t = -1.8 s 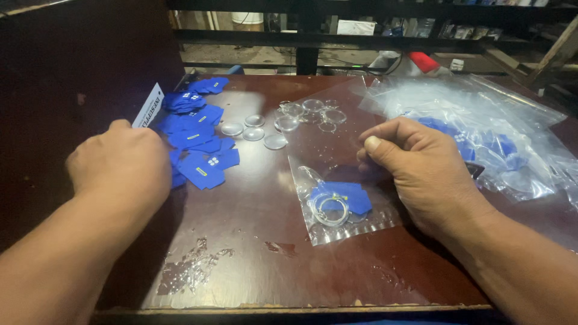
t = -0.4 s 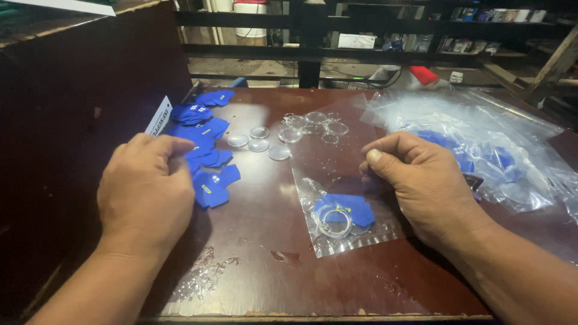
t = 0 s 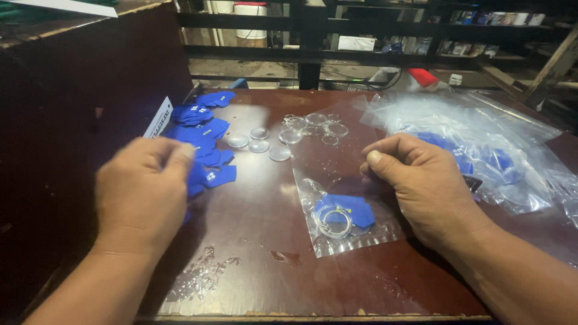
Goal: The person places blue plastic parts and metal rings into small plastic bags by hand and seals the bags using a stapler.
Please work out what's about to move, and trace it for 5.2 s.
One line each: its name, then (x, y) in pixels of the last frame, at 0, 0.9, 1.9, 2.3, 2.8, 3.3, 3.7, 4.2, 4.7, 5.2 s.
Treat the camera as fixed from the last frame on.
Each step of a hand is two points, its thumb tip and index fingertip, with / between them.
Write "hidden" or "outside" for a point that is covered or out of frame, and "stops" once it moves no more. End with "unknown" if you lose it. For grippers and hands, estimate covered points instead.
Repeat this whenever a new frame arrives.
clear plastic bag with blue part and key ring: (343, 191) (344, 191) (356, 205) (356, 215) (354, 216) (346, 209) (347, 209) (342, 202) (337, 192) (338, 193)
blue plastic piece with four white dots: (220, 176) (232, 151) (341, 151) (349, 161) (342, 167) (337, 158) (341, 147) (388, 143) (356, 170) (387, 145)
left hand: (186, 149)/(188, 157) (220, 152)/(214, 157) (325, 156)/(332, 166) (335, 167)/(340, 179) (331, 162)/(332, 161) (316, 152)/(320, 156) (315, 151)/(320, 150) (307, 146)/(306, 151) (299, 133)/(308, 132) (309, 143)/(313, 150)
right hand: (370, 156)/(366, 158) (369, 158)/(366, 158) (364, 161)/(360, 154) (354, 181)/(336, 156) (352, 184)/(332, 151) (354, 183)/(340, 138) (362, 172)/(347, 147) (389, 147)/(390, 127) (359, 171)/(358, 170) (393, 139)/(398, 144)

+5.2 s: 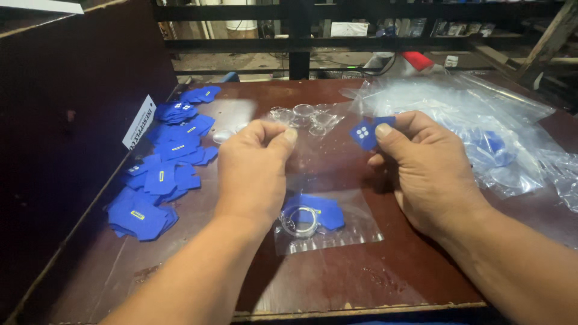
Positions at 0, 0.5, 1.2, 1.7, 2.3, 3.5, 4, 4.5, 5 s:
clear plastic bag with blue part and key ring: (323, 185) (324, 189) (325, 192) (325, 193) (300, 178) (311, 181) (314, 182) (318, 187) (319, 186)
blue plastic piece with four white dots: (371, 132) (382, 81) (328, 111) (304, 135) (282, 159) (336, 152) (350, 146) (352, 93) (333, 75)
left hand: (291, 134)/(295, 142) (294, 143)/(298, 148) (301, 142)/(296, 148) (301, 143)/(299, 148) (258, 129)/(249, 136) (276, 132)/(279, 133) (285, 139)/(282, 145) (288, 138)/(290, 150) (296, 145)/(289, 153)
right hand: (378, 126)/(383, 130) (391, 85)/(393, 80) (343, 112)/(344, 121) (349, 105)/(347, 116) (317, 182)/(298, 159) (350, 151)/(341, 150) (363, 144)/(354, 139) (366, 91)/(371, 100) (351, 70)/(351, 80)

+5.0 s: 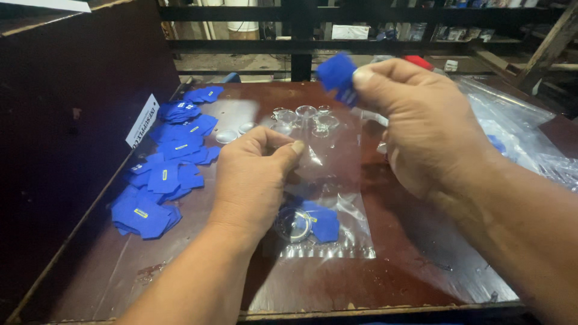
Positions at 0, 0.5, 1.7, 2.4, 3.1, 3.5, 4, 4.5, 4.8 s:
clear plastic bag with blue part and key ring: (323, 188) (325, 189) (325, 192) (324, 189) (325, 187) (325, 188) (324, 187) (327, 170) (324, 152)
blue plastic piece with four white dots: (340, 78) (343, 87) (336, 101) (333, 98) (338, 114) (332, 119) (333, 143) (351, 160) (345, 148)
left hand: (301, 146)/(295, 154) (302, 148)/(298, 153) (303, 144)/(302, 148) (301, 143)/(301, 146) (300, 142)/(300, 145) (298, 141)/(300, 144) (298, 136)/(300, 146) (293, 120)/(302, 142) (297, 144)/(289, 147)
right hand: (357, 74)/(357, 83) (357, 77)/(358, 90) (347, 104)/(346, 116) (344, 99)/(329, 86) (351, 104)/(341, 96) (346, 105)/(332, 86) (336, 109)/(326, 132) (349, 97)/(341, 61) (381, 81)/(371, 70)

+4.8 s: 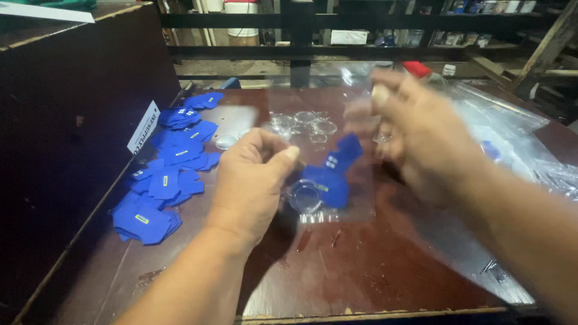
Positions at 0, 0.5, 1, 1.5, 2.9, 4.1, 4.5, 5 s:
clear plastic bag with blue part and key ring: (322, 158) (330, 175) (341, 182) (338, 189) (329, 166) (329, 176) (324, 186) (323, 194)
blue plastic piece with four white dots: (342, 154) (350, 168) (354, 181) (351, 185) (342, 187) (347, 197) (340, 202) (339, 210)
left hand: (295, 151)/(287, 153) (321, 152)/(302, 172) (317, 151)/(310, 169) (316, 160)/(305, 176) (318, 160)/(309, 165) (307, 151)/(308, 170) (305, 157)/(309, 167) (306, 155)/(314, 159)
right hand: (376, 90)/(367, 78) (356, 152)/(350, 164) (367, 143)/(365, 149) (361, 148)/(350, 146) (370, 141)/(357, 150) (360, 156)/(355, 114) (360, 186)/(325, 139) (347, 190)/(315, 149)

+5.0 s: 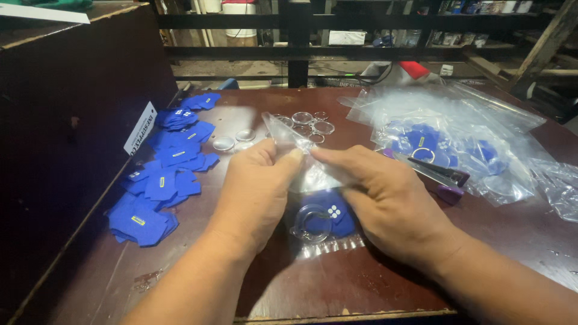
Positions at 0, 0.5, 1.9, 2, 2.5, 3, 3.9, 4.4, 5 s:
clear plastic bag with blue part and key ring: (321, 194) (336, 221) (351, 222) (351, 222) (350, 226) (343, 200) (345, 207) (344, 213) (360, 218)
blue plastic piece with four white dots: (336, 209) (336, 242) (344, 238) (344, 238) (342, 239) (340, 216) (345, 223) (349, 215) (366, 217)
left hand: (303, 155)/(311, 159) (326, 185)/(337, 157) (334, 188)/(327, 197) (335, 190)/(327, 199) (334, 187)/(326, 200) (327, 155)/(319, 175) (319, 180)/(324, 182) (324, 172)/(330, 153) (344, 174)/(331, 194)
right hand: (345, 190)/(312, 149) (349, 156)/(331, 171) (373, 133)/(369, 149) (370, 136)/(369, 148) (379, 133)/(379, 143) (350, 155)/(360, 161) (349, 158)/(355, 160) (355, 163)/(350, 152) (365, 176)/(360, 166)

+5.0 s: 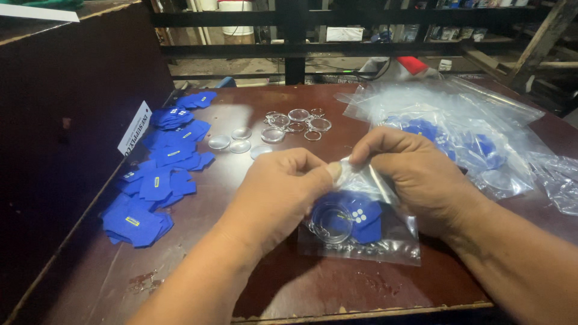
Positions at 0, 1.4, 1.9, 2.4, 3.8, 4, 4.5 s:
clear plastic bag with blue part and key ring: (357, 215) (336, 209) (332, 213) (337, 214) (337, 218) (338, 218) (334, 204)
blue plastic piece with four white dots: (363, 214) (348, 211) (341, 215) (348, 209) (340, 216) (341, 216) (334, 204)
purple and black stapler: (454, 174) (454, 174) (454, 174) (454, 174) (454, 174) (454, 174) (395, 158)
left hand: (340, 171)/(328, 191) (323, 166)/(326, 157) (321, 177)/(326, 169) (307, 185)/(328, 170) (326, 178)/(321, 187) (327, 178)/(322, 189) (313, 169)/(311, 180)
right hand: (362, 173)/(357, 162) (337, 166)/(332, 165) (340, 175)/(333, 167) (354, 176)/(349, 167) (341, 171)/(339, 182) (341, 171)/(340, 181) (382, 165)/(407, 153)

